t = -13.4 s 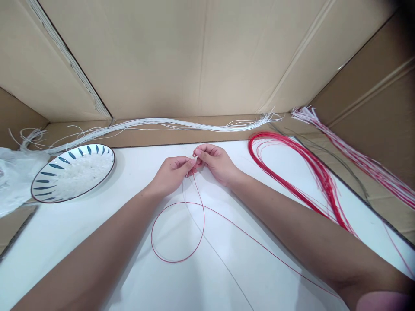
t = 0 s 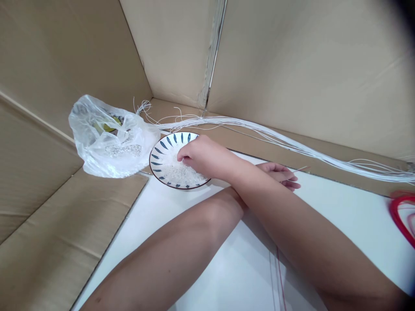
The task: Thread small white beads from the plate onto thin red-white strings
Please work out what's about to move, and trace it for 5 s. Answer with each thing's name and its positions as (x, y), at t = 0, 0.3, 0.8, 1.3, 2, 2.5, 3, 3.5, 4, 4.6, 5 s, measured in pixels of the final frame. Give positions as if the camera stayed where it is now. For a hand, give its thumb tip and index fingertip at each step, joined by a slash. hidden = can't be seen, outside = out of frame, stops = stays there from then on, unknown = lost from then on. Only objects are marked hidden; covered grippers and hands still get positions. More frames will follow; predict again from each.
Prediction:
thin red-white string pair: (280, 276) (281, 280) hidden hidden (266, 242) (275, 225) (265, 249) (256, 272) (260, 267) (277, 237) (281, 232)
pinch of small white beads: hidden (184, 153) (189, 148) (242, 153) (294, 193) stops
right hand: (190, 160)/(180, 165) (190, 151)/(181, 156) (190, 150)/(187, 150) (243, 156)/(240, 157) (314, 204)/(286, 193) (331, 186)/(326, 182) (346, 218)/(320, 211) outside/(335, 289) (329, 214)/(317, 216) (310, 207)/(305, 197) (313, 202)/(306, 203)

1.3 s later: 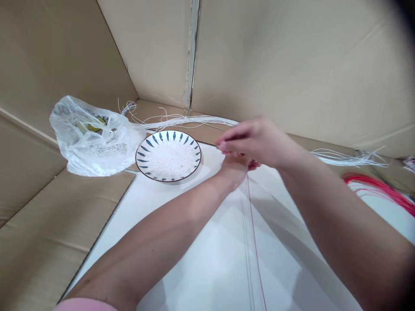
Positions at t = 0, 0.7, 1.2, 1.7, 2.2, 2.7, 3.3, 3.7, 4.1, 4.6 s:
thin red-white string pair: hidden (243, 223) (249, 206) (242, 229) (236, 250) (239, 245) (251, 218) (254, 212) (253, 214) (252, 215)
pinch of small white beads: (219, 147) (267, 181) stops
right hand: (219, 149)/(217, 150) (282, 188)/(261, 181) (295, 172)/(291, 169) (307, 197)/(287, 193) (302, 280)/(296, 253) (294, 195)/(285, 198) (280, 191)/(276, 183) (282, 187)/(277, 189) (273, 190)/(270, 179) (279, 184)/(276, 185)

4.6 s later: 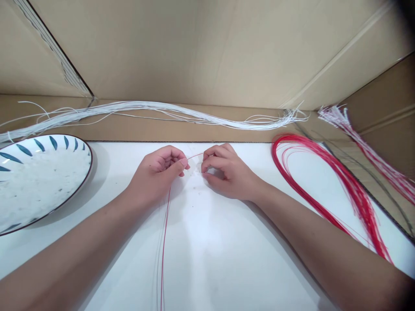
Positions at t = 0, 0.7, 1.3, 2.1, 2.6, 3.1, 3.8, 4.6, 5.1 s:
right hand: (207, 173)/(204, 175) (199, 176)/(198, 173) (202, 178)/(196, 172) (207, 183)/(207, 184) (193, 190)/(195, 177) (194, 186)/(195, 177) (196, 183)/(197, 176) (78, 170)/(83, 185) (94, 163)/(77, 169)

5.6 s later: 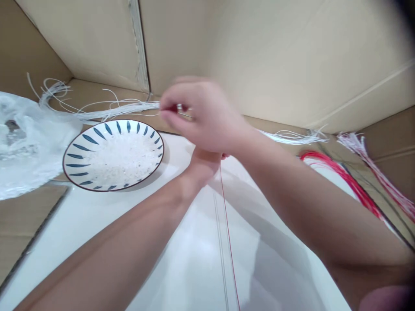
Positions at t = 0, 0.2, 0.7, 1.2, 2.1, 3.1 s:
thin red-white string pair: (228, 229) (221, 219) (219, 210) (218, 206) stops
pinch of small white beads: (161, 112) (258, 138) (246, 174) (253, 173) stops
right hand: (174, 114)/(171, 126) (254, 140)/(252, 144) (237, 166)/(231, 172) (245, 165)/(240, 167) (246, 172)/(241, 176) (246, 168)/(249, 172)

